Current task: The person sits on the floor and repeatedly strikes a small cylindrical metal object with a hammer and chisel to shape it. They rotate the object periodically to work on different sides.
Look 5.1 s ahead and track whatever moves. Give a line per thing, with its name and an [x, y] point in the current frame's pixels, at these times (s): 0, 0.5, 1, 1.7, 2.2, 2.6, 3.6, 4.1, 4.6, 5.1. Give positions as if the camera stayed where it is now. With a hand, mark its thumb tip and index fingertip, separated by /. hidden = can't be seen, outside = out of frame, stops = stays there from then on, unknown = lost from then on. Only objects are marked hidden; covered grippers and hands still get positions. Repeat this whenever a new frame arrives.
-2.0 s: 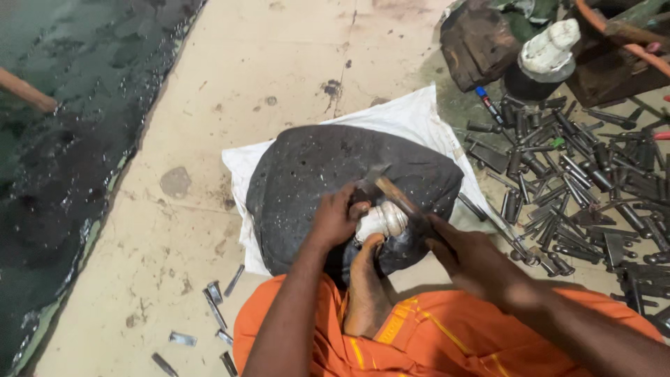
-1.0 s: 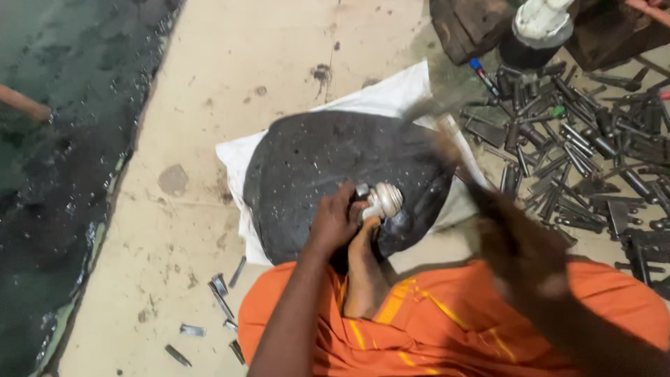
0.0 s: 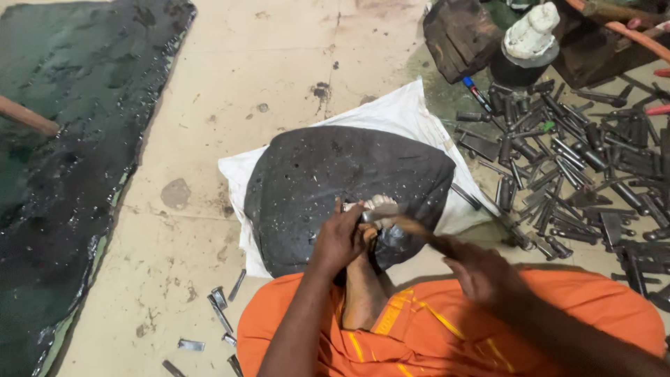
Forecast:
wooden-handled hammer: [427, 237] [453, 223] [450, 216] [425, 228] [408, 237] [408, 237] [408, 237] [408, 237] [399, 231] [419, 248]
small steel chisel: [364, 218] [366, 229] [315, 175] [316, 189] [313, 215] [324, 200] [313, 214] [320, 206] [318, 209] [286, 196]
ribbed silver cylindrical workpiece: [377, 210] [377, 210] [366, 197] [365, 201] [353, 224] [360, 219] [349, 223] [357, 221] stops
left hand: [358, 227]/[361, 202] [363, 236]/[367, 218] [322, 172]/[319, 164] [322, 185]/[336, 182] [321, 214]/[328, 210] [333, 196]/[313, 197] [322, 204]/[319, 209] [329, 201]/[307, 202] [324, 199]/[316, 202] [300, 193]/[293, 186]
right hand: [468, 262]/[463, 245] [471, 255]/[475, 232] [473, 252]/[463, 252] [379, 211]/[386, 177] [365, 226]/[360, 202] [400, 266]/[406, 224] [387, 247]/[389, 207] [384, 243]/[391, 234] [404, 239]/[410, 220] [447, 239]/[440, 239]

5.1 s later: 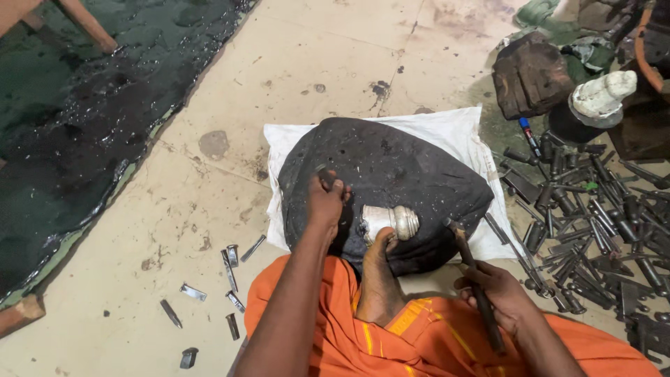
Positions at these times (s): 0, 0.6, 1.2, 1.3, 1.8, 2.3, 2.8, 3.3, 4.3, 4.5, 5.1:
wooden-handled hammer: [470, 264] [495, 250] [550, 82] [432, 146] [423, 166] [459, 91] [463, 73] [414, 163] [458, 73] [443, 115] [410, 141]
small steel chisel: [326, 179] [376, 179] [390, 186] [391, 186] [395, 186] [396, 185] [391, 185] [385, 186] [388, 187] [379, 186] [385, 188]
left hand: [341, 181]/[334, 172] [384, 184]/[383, 178] [394, 192]/[394, 191] [396, 192]/[396, 192] [402, 192]/[399, 188] [400, 193]/[398, 189] [394, 192]/[395, 190] [392, 191]/[396, 188] [390, 197]/[393, 191] stops
right hand: [467, 268]/[458, 265] [479, 276]/[479, 262] [530, 141]/[524, 131] [463, 175]/[468, 169] [488, 185]/[485, 186] [507, 124]/[505, 139] [495, 122]/[496, 135] [469, 183]/[468, 170] [488, 122]/[482, 130] [490, 154]/[493, 158] [471, 161]/[469, 175]

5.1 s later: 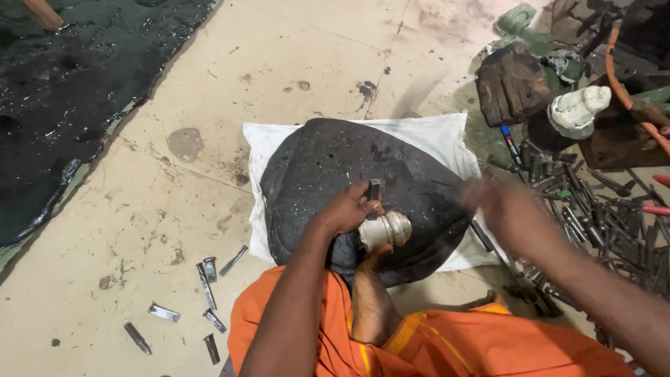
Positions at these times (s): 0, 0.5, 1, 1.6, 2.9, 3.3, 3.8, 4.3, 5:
wooden-handled hammer: [450, 168] [449, 192] [578, 124] [447, 225] [507, 181] [463, 194] [581, 154] [576, 189] [569, 161]
left hand: [376, 204]/[377, 199] [381, 207]/[376, 185] [381, 212]/[375, 192] [379, 216]/[372, 193] [377, 200]/[369, 193] [382, 207]/[373, 188] [383, 212]/[376, 189] [380, 216]/[378, 185] [377, 207]/[370, 186]
right hand: [475, 174]/[469, 187] [477, 218]/[474, 190] [538, 196]/[543, 171] [474, 259]/[470, 233] [518, 224]/[510, 198] [475, 214]/[470, 220] [541, 206]/[533, 196] [541, 234]/[530, 220] [550, 217]/[551, 189]

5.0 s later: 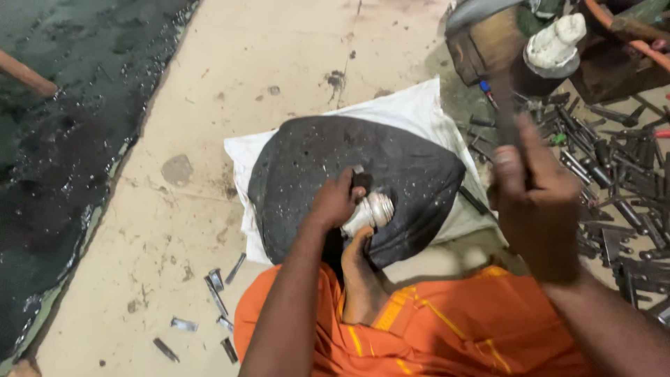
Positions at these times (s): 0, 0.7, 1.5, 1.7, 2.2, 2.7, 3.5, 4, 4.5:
wooden-handled hammer: [507, 105] [441, 153] [527, 121] [432, 196] [445, 214] [497, 204] [440, 263] [462, 201] [379, 159]
small steel chisel: [359, 178] [360, 176] [364, 186] [363, 189] [363, 199] [364, 206] [365, 223] [311, 198] [337, 170]
left hand: [360, 190]/[351, 171] [361, 191]/[354, 170] [364, 198]/[358, 174] [366, 202]/[357, 187] [363, 230]/[360, 187] [360, 227]/[361, 194] [361, 227]/[369, 202] [321, 194]/[321, 189] [348, 172]/[344, 172]
right hand: [499, 165]/[499, 138] [463, 174]/[453, 150] [498, 198]/[499, 175] [445, 228]/[442, 209] [459, 249]/[465, 228] [491, 253]/[501, 223] [456, 288]/[448, 265] [451, 229]/[452, 226] [381, 182]/[382, 176]

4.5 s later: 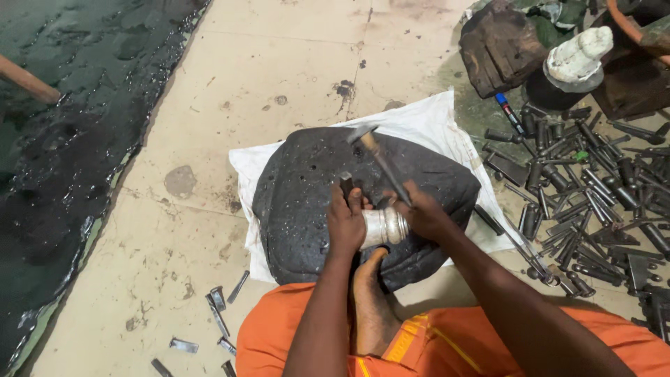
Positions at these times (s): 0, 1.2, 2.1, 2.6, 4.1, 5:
wooden-handled hammer: [390, 175] [438, 206] [458, 120] [440, 192] [505, 204] [454, 240]
small steel chisel: [347, 185] [323, 188] [378, 188] [378, 192] [379, 207] [380, 222]
left hand: [358, 188]/[353, 187] [332, 184]/[337, 184] [381, 197]/[376, 192] [382, 203]/[379, 190] [383, 218]/[374, 197] [375, 230]/[377, 210]
right hand: [392, 199]/[394, 193] [437, 241]/[443, 230] [477, 162]/[466, 135] [474, 197]/[471, 178] [500, 247]/[498, 209] [491, 288]/[489, 250]

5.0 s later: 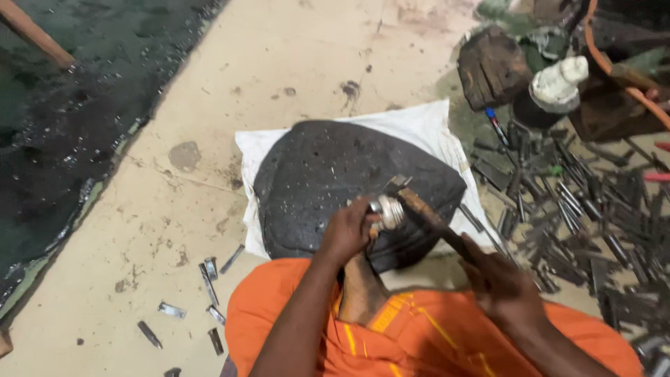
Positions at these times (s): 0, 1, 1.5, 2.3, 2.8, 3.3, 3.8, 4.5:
wooden-handled hammer: [440, 227] [438, 256] [448, 204] [527, 234] [443, 226] [497, 250] [468, 210] [487, 200]
small steel chisel: [373, 208] [378, 222] [361, 178] [376, 200] [377, 206] [381, 213] [352, 170] [380, 193]
left hand: [367, 216]/[371, 197] [371, 224]/[378, 211] [370, 184]/[361, 173] [373, 209]/[373, 189] [367, 217]/[376, 200] [374, 213]/[379, 199] [359, 177]/[352, 169] [371, 206]/[376, 188]
right hand: [469, 273]/[470, 237] [471, 288]/[473, 268] [463, 248]/[469, 218] [485, 258]/[484, 235] [474, 269]/[469, 234] [492, 267]/[489, 244] [478, 248]/[486, 220] [494, 238]/[495, 217]

